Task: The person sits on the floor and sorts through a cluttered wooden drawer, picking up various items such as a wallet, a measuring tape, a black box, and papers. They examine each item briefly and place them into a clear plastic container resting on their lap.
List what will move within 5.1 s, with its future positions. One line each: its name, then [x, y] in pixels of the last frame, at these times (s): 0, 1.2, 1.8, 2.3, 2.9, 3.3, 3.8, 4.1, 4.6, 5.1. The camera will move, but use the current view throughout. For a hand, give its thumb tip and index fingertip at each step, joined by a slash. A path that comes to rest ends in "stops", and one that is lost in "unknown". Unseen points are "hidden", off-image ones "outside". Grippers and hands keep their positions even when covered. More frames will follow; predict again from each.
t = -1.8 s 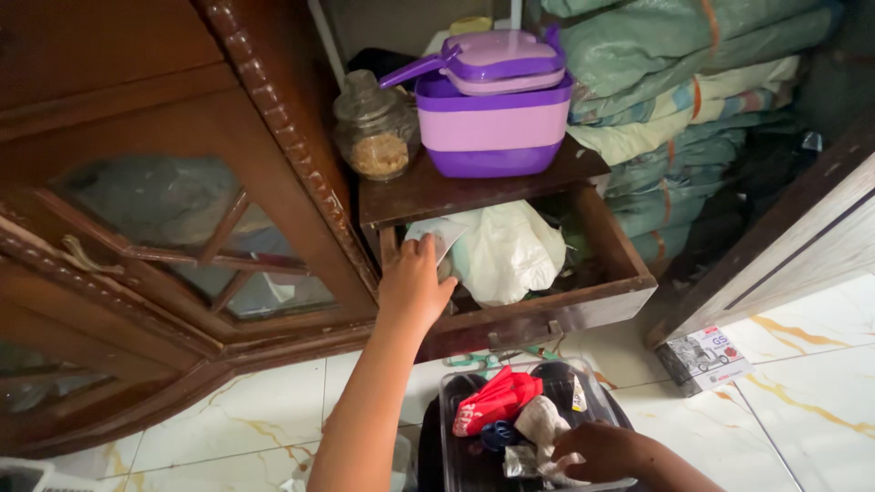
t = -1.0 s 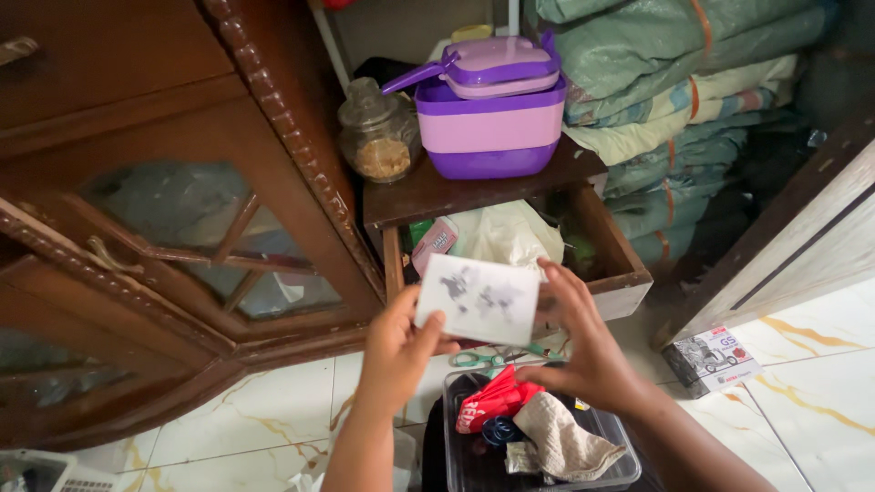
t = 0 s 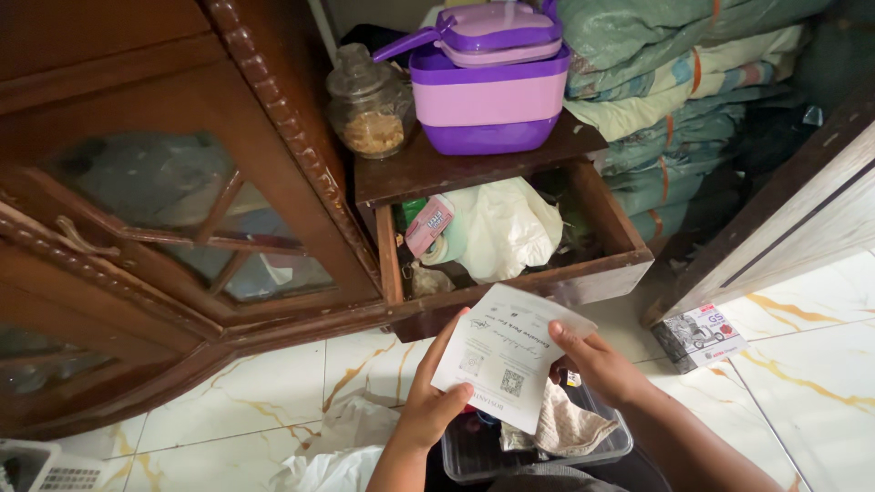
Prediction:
white folded card with world map: [509, 355] [556, 377] [499, 410] [504, 434] [488, 433] stops
pink packet: [428, 225] [428, 225] [428, 225] [428, 225] [403, 228] [457, 305] [491, 340] [496, 417] [488, 446] [488, 446]
left hand: [471, 385]/[467, 315] [531, 425]/[511, 443] [482, 446]/[481, 437] [483, 441]/[489, 443] [481, 394]/[490, 397] [436, 341]/[454, 309] [475, 353]/[471, 340] [474, 407]/[482, 394] [475, 435]/[474, 400] [477, 383]/[476, 375]
right hand: [557, 325]/[530, 333] [566, 373]/[583, 387] [538, 439]/[512, 427] [503, 369]/[491, 357] [441, 226]/[436, 223] [502, 289]/[496, 284] [539, 334]/[533, 320] [542, 410]/[532, 395] [498, 273]/[472, 261] [474, 228]/[475, 220]

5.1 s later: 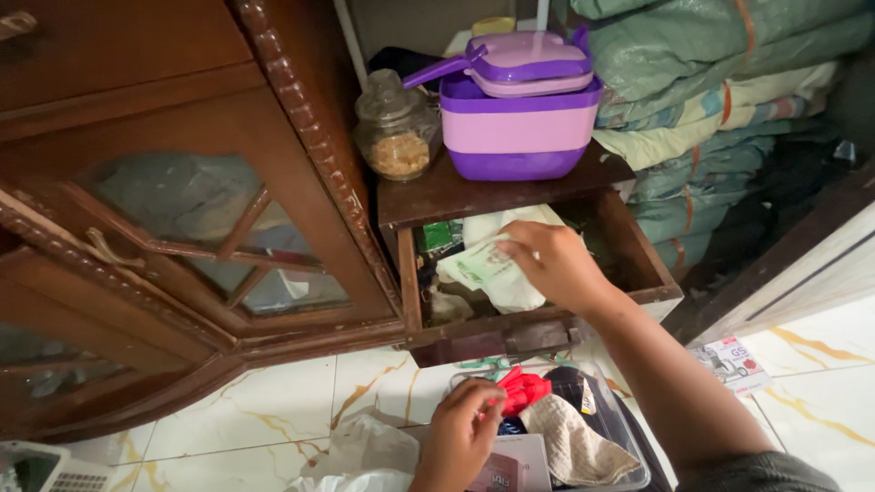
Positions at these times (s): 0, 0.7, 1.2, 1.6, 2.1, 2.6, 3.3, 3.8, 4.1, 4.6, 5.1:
pale green printed paper packet: [477, 262] [517, 453] [513, 474] [513, 474] [513, 474] hidden hidden hidden hidden hidden hidden
crumpled white plastic bag: [513, 267] [513, 267] [512, 261] [535, 250] [543, 304] [473, 422] [552, 429] [551, 440] [541, 430] [572, 424] [575, 429]
bunch of metal keys: hidden hidden hidden hidden hidden [585, 281] [585, 281] [585, 281] [585, 281] [573, 273] [565, 267]
left hand: [501, 404]/[500, 395] [494, 452]/[496, 436] [502, 445]/[496, 413] [503, 423]/[500, 402] [461, 463]/[470, 354] [464, 438]/[450, 369] [532, 413]/[523, 360] [533, 475]/[539, 404] [531, 434]/[532, 419] [552, 464]/[541, 398] [551, 435]/[550, 396]
right hand: [504, 248]/[505, 240] [557, 455]/[533, 422] [555, 302]/[509, 284] [600, 250]/[570, 228] [614, 340]/[618, 301] outside [569, 399]/[568, 372] [566, 424]/[561, 387] [532, 448]/[531, 408] [571, 275]/[573, 261] [564, 264]/[572, 266]

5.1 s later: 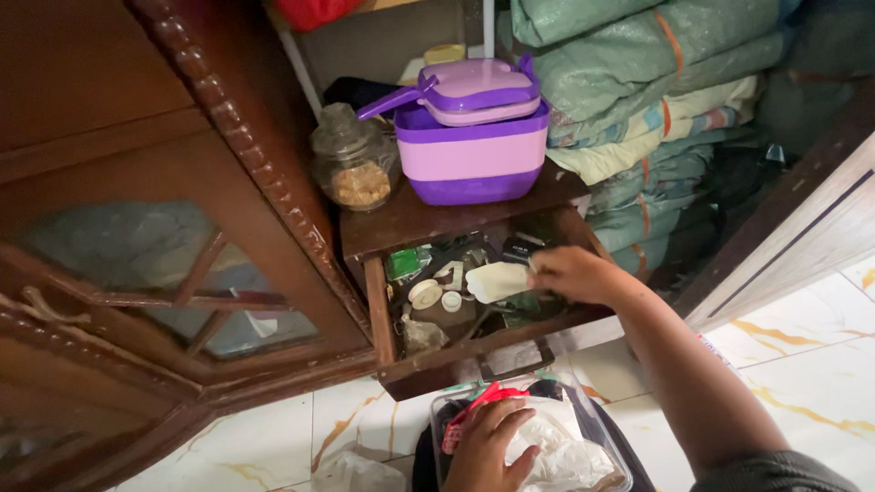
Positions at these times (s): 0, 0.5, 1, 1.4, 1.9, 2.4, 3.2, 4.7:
crumpled white plastic bag: [554, 448] [538, 467] [538, 467] [538, 467] [538, 467] [538, 467] [538, 467] [530, 442]
bunch of metal keys: [533, 283] [513, 344] [520, 403] [511, 391] [487, 434] [504, 447] hidden hidden
cream paper card: [498, 282] [498, 282] [498, 282] [498, 282] [498, 282] [498, 282] [494, 281] [523, 487]
left hand: [534, 453]/[529, 413] [509, 401]/[474, 345] [506, 417]/[505, 387] [501, 412]/[494, 387] [495, 435]/[497, 401] [507, 455]/[502, 446] outside/[487, 475] [490, 488]/[475, 449]
right hand: [531, 281]/[539, 282] [524, 326]/[535, 336] [523, 375]/[525, 394] [516, 386]/[502, 405] [496, 452]/[486, 378] [543, 485]/[524, 440] [511, 302]/[508, 275] [529, 482]/[510, 457]

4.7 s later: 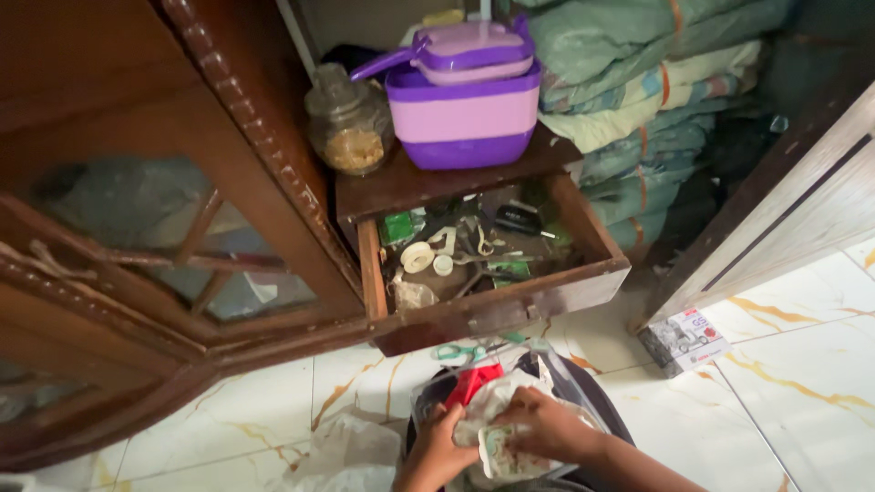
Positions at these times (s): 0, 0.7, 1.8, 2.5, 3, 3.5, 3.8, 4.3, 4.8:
crumpled white plastic bag: [509, 403] [528, 444] [493, 413] stops
small black box: [518, 219] [518, 219] [511, 229] [475, 406] [451, 438] hidden hidden hidden hidden
small slim metal piece: [548, 234] [548, 234] [548, 234] [548, 234] [548, 234] [534, 212] [532, 255] [465, 383] hidden
left hand: [478, 453]/[465, 416] [535, 412]/[531, 388] [488, 329]/[471, 295] [464, 408]/[466, 385] [439, 441]/[450, 425] [455, 460]/[461, 431] [450, 414]/[456, 401] [469, 408]/[463, 383] [450, 448]/[440, 421]
right hand: [515, 447]/[498, 424] [537, 399]/[526, 372] [524, 248]/[529, 229] [489, 430]/[462, 384] [534, 348]/[510, 329] [558, 215]/[540, 212] [541, 257]/[530, 243] [484, 426]/[477, 414] [520, 359]/[508, 345]

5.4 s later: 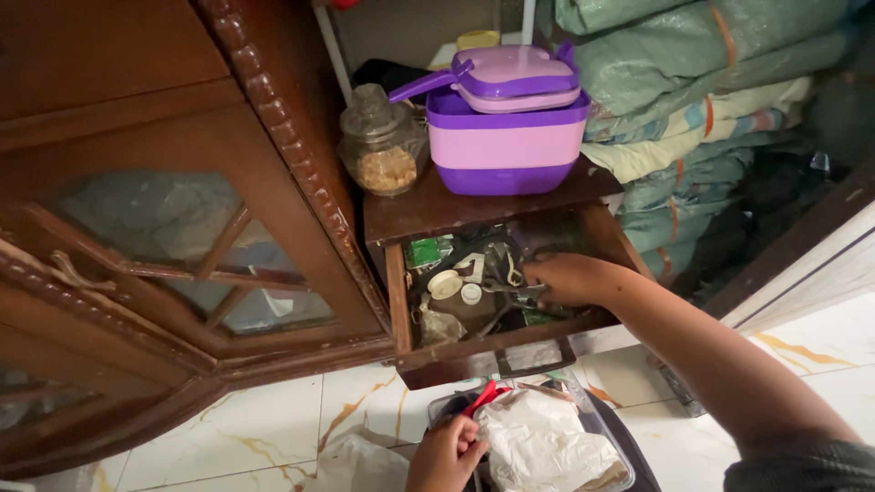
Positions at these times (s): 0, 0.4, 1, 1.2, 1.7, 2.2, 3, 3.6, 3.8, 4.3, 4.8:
silver open-end wrench: [514, 290] [513, 290] [516, 290] [518, 292] [485, 419] [479, 489] hidden hidden hidden hidden hidden
Y-shaped socket wrench: [509, 305] [509, 305] [509, 305] [509, 305] [509, 305] [509, 305] [506, 296] [509, 275] [535, 262] [545, 427] [503, 435]
left hand: [489, 445]/[475, 432] [487, 393]/[480, 388] [477, 376]/[472, 368] [484, 375]/[478, 362] [478, 414]/[476, 395] [471, 446]/[456, 413] [478, 436]/[457, 402] [487, 411]/[477, 388] [489, 414]/[481, 393] outside/[525, 458] [484, 466]/[488, 449]
right hand: [542, 305]/[533, 284] [551, 295]/[535, 286] [559, 303]/[538, 289] [546, 291]/[530, 284] [543, 436]/[510, 416] [546, 395]/[528, 373] [505, 302]/[522, 291] [507, 280]/[526, 274] [533, 255]/[545, 257] [547, 416]/[570, 419] [502, 434]/[515, 433]

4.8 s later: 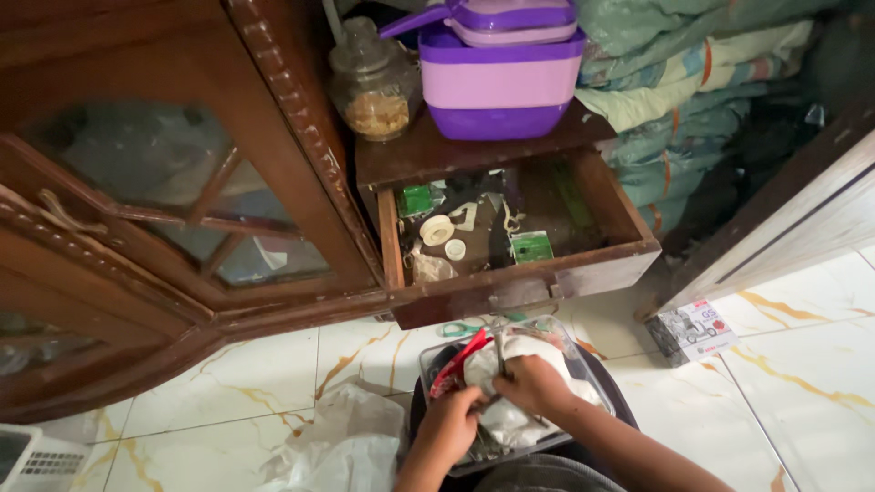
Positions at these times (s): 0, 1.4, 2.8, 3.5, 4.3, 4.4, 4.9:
Y-shaped socket wrench: [498, 384] [509, 404] stops
yellow-green plastic ruler: [571, 195] [568, 193] [515, 392] [535, 411] [553, 440] stops
cream tape roll: [436, 230] [436, 230] [436, 230] [436, 230] [436, 230] [436, 230] [453, 248]
left hand: [479, 413]/[484, 397] [513, 358]/[493, 354] [453, 364]/[472, 373] [483, 426]/[478, 419] [483, 323]/[476, 317] [468, 307]/[459, 296] [453, 297]/[445, 292]
right hand: [497, 383]/[509, 382] [572, 232]/[573, 234] [566, 388]/[562, 385] [571, 399]/[570, 400] [507, 259]/[494, 249] [467, 246]/[450, 232] [474, 258]/[451, 231]

